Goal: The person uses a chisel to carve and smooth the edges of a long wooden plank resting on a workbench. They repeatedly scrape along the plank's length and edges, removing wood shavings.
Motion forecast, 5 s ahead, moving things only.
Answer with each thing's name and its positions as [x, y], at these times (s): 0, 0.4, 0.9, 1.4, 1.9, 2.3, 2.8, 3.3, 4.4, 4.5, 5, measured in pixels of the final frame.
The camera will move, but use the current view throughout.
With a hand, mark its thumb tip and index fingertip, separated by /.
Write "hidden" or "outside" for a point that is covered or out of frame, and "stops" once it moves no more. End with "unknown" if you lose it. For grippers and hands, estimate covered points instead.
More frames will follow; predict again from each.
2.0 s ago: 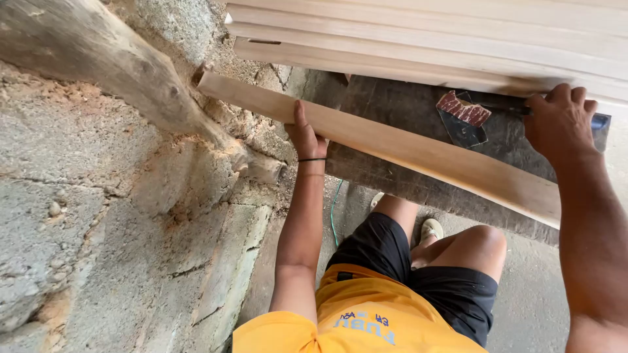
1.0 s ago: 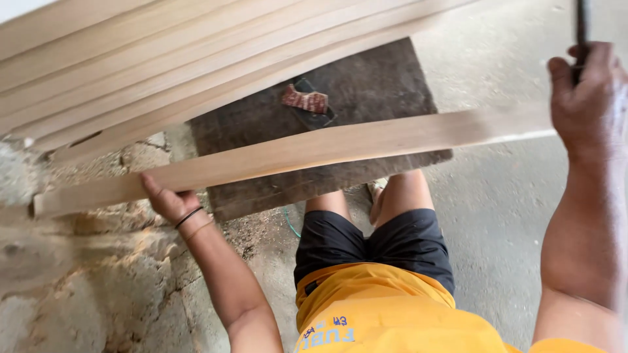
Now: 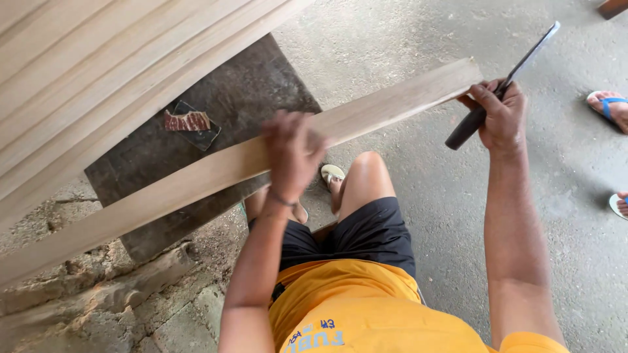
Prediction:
long tapered wooden plank: [234, 165] [238, 168] [235, 170] [238, 169] [250, 162] stops
dark-handled chisel: [500, 89] [503, 99] [500, 99] [509, 97] [493, 133] [499, 114] [505, 110] [499, 107] [511, 102] stops
left hand: [329, 140]/[309, 114] [429, 121]/[418, 85] [411, 90]/[409, 89] [398, 67]/[399, 71] [471, 121]/[468, 119] [471, 111]/[472, 109] [473, 110]/[475, 109] [459, 111]/[461, 110] [471, 105]/[474, 104] [474, 104]/[476, 103] [465, 107]/[468, 107]
right hand: [475, 87]/[486, 89] [479, 101]/[492, 103] [477, 100]/[487, 103] [484, 95]/[493, 102] [488, 129]/[490, 148] [490, 114]/[494, 123] [490, 109]/[493, 114] [476, 110]/[494, 116] [490, 103]/[502, 109] [492, 103]/[504, 109] [486, 104]/[502, 110]

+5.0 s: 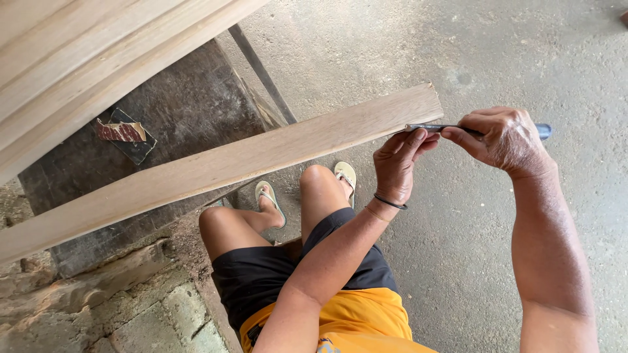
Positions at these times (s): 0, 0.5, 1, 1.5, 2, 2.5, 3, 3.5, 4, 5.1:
dark-handled chisel: [473, 130] [458, 130] [442, 136] [416, 142] [425, 140] [421, 142] [397, 145] [438, 146] [427, 140] [429, 139]
left hand: [421, 133]/[425, 132] [407, 136]/[412, 136] [390, 141]/[395, 142] [363, 147]/[369, 148] [373, 142]/[380, 142] [368, 146]/[375, 146] [349, 152]/[349, 151] [384, 144]/[389, 146] [370, 145]/[374, 144] [369, 145]/[375, 142]
right hand: [446, 131]/[465, 138] [431, 131]/[456, 140] [413, 137]/[441, 145] [390, 143]/[419, 151] [400, 138]/[433, 150] [394, 140]/[427, 151] [372, 148]/[391, 151] [433, 150]/[447, 149] [419, 144]/[441, 145] [419, 141]/[442, 144]

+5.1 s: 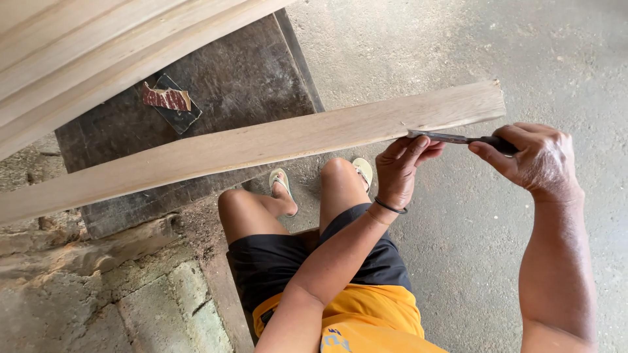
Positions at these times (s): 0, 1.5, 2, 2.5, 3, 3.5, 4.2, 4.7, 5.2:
dark-handled chisel: [484, 142] [498, 141] [489, 139] [464, 139] [510, 137] [472, 140] [524, 137] [515, 133] [504, 135]
left hand: [424, 141]/[430, 138] [446, 140]/[449, 140] [432, 141]/[435, 138] [406, 143]/[408, 142] [455, 135]/[457, 134] [415, 140]/[418, 141] [461, 133]/[464, 131] [452, 134]/[454, 132] [449, 140]/[451, 136]
right hand: [474, 144]/[497, 148] [492, 145]/[512, 144] [479, 142]/[499, 142] [453, 144]/[476, 140] [501, 142]/[521, 137] [463, 142]/[489, 145] [513, 142]/[529, 143] [504, 138]/[525, 138] [496, 141]/[517, 137]

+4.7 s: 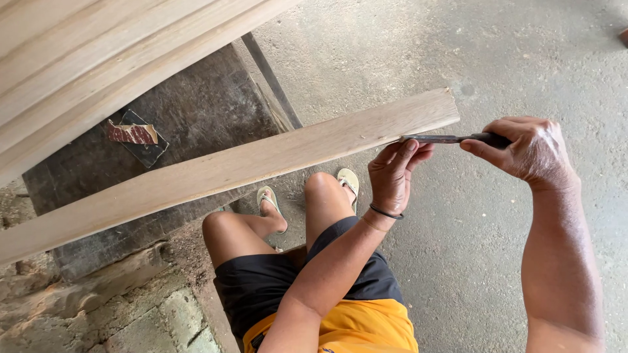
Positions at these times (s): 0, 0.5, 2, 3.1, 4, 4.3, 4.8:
dark-handled chisel: [475, 139] [464, 142] [433, 144] [415, 153] [391, 155] [398, 158] [411, 155]
left hand: [414, 146]/[415, 143] [410, 152]/[412, 147] [379, 153]/[380, 152] [357, 159]/[361, 156] [333, 166]/[335, 164] [344, 167]/[344, 163] [351, 162]/[351, 161]
right hand: [464, 145]/[485, 143] [457, 149]/[477, 143] [425, 146]/[450, 146] [408, 155]/[428, 156] [380, 160]/[400, 156] [389, 167]/[403, 160] [417, 161]/[432, 158]

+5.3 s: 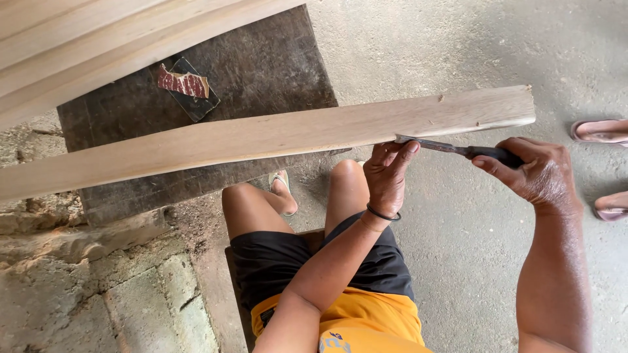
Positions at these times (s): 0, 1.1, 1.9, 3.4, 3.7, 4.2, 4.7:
dark-handled chisel: [473, 152] [442, 154] [468, 153] [470, 149] [454, 151] [470, 146] [454, 146]
left hand: [414, 148]/[407, 147] [387, 153]/[384, 152] [410, 147]/[409, 150] [413, 147]/[414, 151] [402, 150]/[403, 149] [415, 145]/[417, 148] [400, 146]/[402, 144]
right hand: [479, 159]/[498, 161] [446, 161]/[467, 161] [479, 159]/[495, 162] [474, 156]/[498, 154] [459, 158]/[483, 154] [472, 153]/[496, 149] [457, 152]/[479, 148]

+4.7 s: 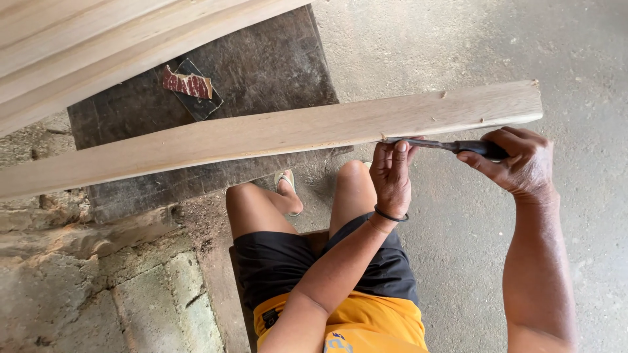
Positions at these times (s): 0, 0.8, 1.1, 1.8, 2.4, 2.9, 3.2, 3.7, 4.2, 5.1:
dark-handled chisel: [458, 147] [460, 153] [502, 150] [490, 144] [470, 146] [456, 145] [459, 145] [448, 145] [443, 146] [459, 146]
left hand: [402, 147]/[405, 145] [407, 153]/[414, 147] [449, 143]/[456, 142] [434, 141]/[438, 143] [416, 145]/[419, 146] [399, 145]/[402, 147] [401, 144]/[402, 146] [390, 145]/[394, 148] [386, 146]/[389, 146] [400, 144]/[398, 146]
right hand: [461, 153]/[484, 149] [465, 161]/[484, 153] [506, 157]/[527, 154] [492, 151]/[517, 150] [475, 152]/[501, 151] [461, 149]/[490, 152] [465, 149]/[490, 148] [452, 149]/[478, 149] [446, 150]/[471, 148] [461, 151]/[484, 151]

